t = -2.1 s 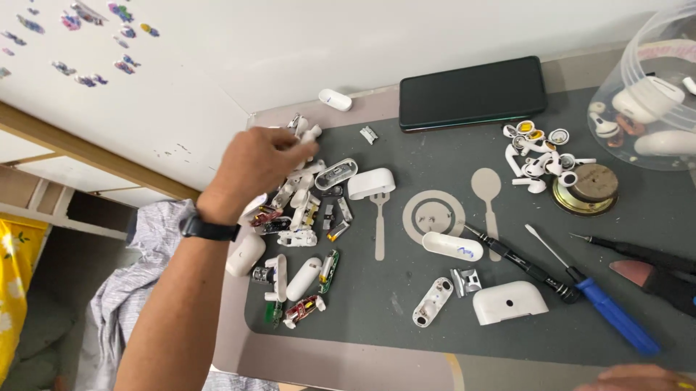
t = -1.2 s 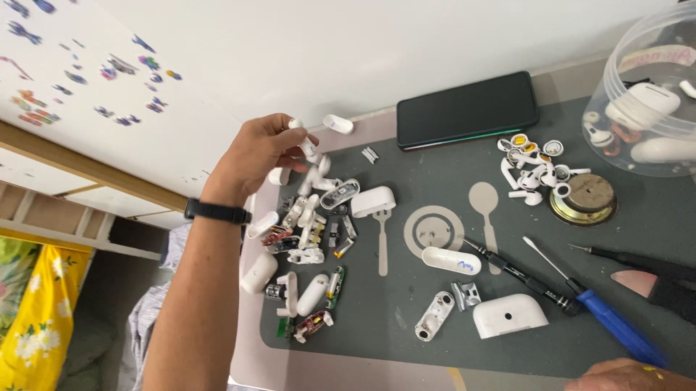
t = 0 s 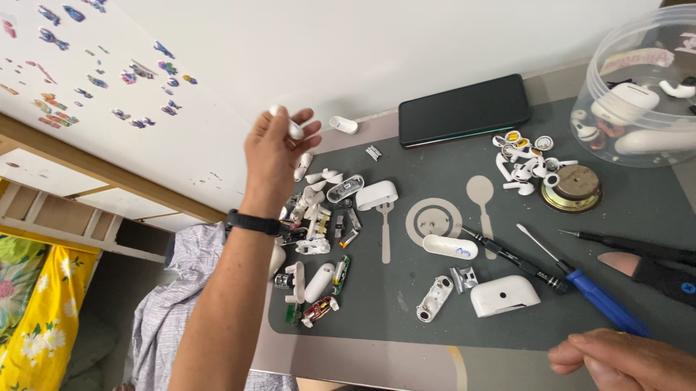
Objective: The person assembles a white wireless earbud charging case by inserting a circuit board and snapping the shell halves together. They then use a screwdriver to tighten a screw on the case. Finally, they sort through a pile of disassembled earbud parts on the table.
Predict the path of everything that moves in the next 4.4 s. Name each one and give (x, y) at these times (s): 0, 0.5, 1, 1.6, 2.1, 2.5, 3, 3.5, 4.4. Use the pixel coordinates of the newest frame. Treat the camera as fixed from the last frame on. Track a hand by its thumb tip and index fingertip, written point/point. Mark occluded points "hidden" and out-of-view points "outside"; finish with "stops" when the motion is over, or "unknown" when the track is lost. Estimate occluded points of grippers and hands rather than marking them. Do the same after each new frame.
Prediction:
white peanut-shaped lid liner: (287, 123) (373, 250) (404, 291) (426, 289) (443, 305) (440, 300) stops
white charging case outer shell: (503, 295) (503, 295) (501, 295) (493, 325) (530, 306) (541, 297) (564, 309) (530, 304) (551, 307)
white inner earbud tray: (434, 299) (434, 299) (434, 299) (446, 301) (473, 313) (472, 303) stops
left hand: (282, 109)/(286, 118) (369, 264)/(375, 245) (417, 311)/(412, 292) (434, 324)/(428, 299) (430, 334)/(424, 290) (288, 168)/(303, 166) (314, 162)/(317, 169) (316, 152)/(321, 150) (490, 339)/(503, 322)
right hand: (597, 366)/(564, 330) outside (534, 308)/(520, 302) (536, 324)/(516, 339) (555, 306)/(544, 304) (562, 316)/(557, 291) (603, 331)/(599, 323) (536, 323)/(550, 299) (560, 316)/(566, 295)

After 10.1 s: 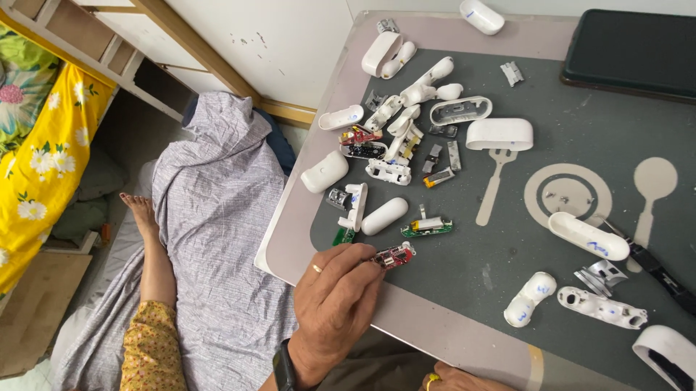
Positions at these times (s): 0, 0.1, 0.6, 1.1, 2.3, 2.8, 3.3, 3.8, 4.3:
white charging case outer shell: (668, 353) (668, 353) (668, 353) (668, 353) outside (684, 359) stops
red circuit board with battery: (393, 256) (394, 256) (383, 252) (397, 247) (410, 262) (410, 260) (407, 255) (497, 359) (520, 364)
white inner earbud tray: (601, 307) (601, 307) (601, 307) (601, 307) (601, 307) (594, 342) stops
left hand: (375, 268)/(374, 267) (376, 267)/(375, 267) (378, 263)/(367, 249) (390, 257)/(383, 248) (403, 270)/(397, 262) (401, 268)/(394, 259) (398, 266)/(393, 258) (464, 352)/(469, 347) (491, 358)/(509, 360)

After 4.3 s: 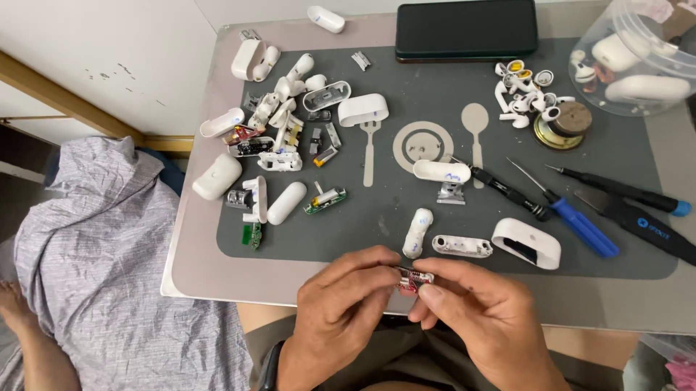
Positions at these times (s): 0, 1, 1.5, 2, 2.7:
red circuit board with battery: (412, 280) (403, 290) (391, 268) (382, 227) (383, 227)
left hand: (387, 282)/(399, 276) (388, 281)/(395, 269) (391, 283)/(386, 251) (379, 248)/(375, 227) (382, 252)/(372, 222)
right hand: (426, 293)/(414, 266) (403, 300)/(414, 287) (477, 305)/(460, 301) (582, 276)/(566, 262) (532, 258)/(530, 253)

